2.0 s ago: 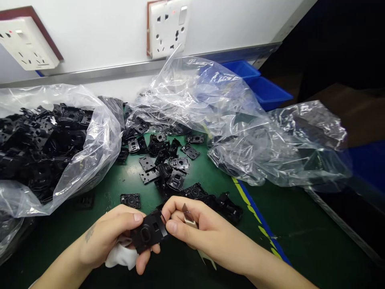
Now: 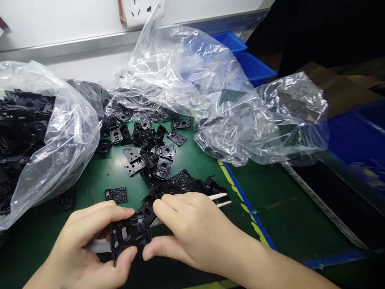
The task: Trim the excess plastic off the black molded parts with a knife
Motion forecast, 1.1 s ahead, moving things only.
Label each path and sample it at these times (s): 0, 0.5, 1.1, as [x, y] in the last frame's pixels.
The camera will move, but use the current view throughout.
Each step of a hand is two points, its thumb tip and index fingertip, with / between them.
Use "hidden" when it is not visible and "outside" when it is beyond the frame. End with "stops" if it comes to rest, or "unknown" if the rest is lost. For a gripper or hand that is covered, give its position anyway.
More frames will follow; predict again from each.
left hand: [139, 243]/[132, 214] [134, 243]/[129, 214] [121, 239]/[127, 214]
right hand: [138, 256]/[162, 221] [138, 268]/[160, 222] [141, 263]/[161, 219]

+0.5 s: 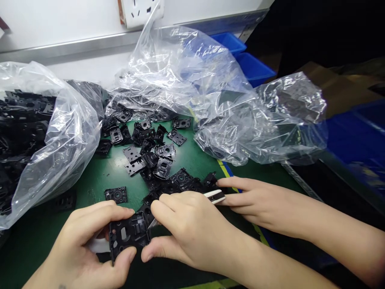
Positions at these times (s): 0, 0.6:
left hand: [134, 242]/[129, 214] [121, 238]/[127, 213]

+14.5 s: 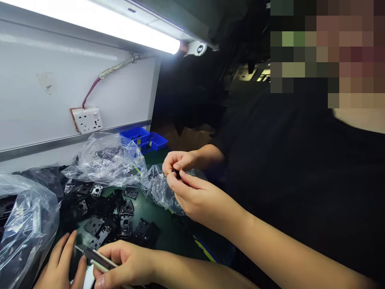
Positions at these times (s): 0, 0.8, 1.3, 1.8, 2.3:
craft knife with cream handle: [101, 261] [116, 233] [111, 243] [122, 240] [138, 212]
white cloth: [88, 279] [88, 279] [94, 285] [103, 239] [113, 212]
right hand: [127, 222]/[117, 220] [102, 245]/[105, 251] [98, 258]/[89, 262] [107, 241]/[91, 249] [120, 185]/[114, 194]

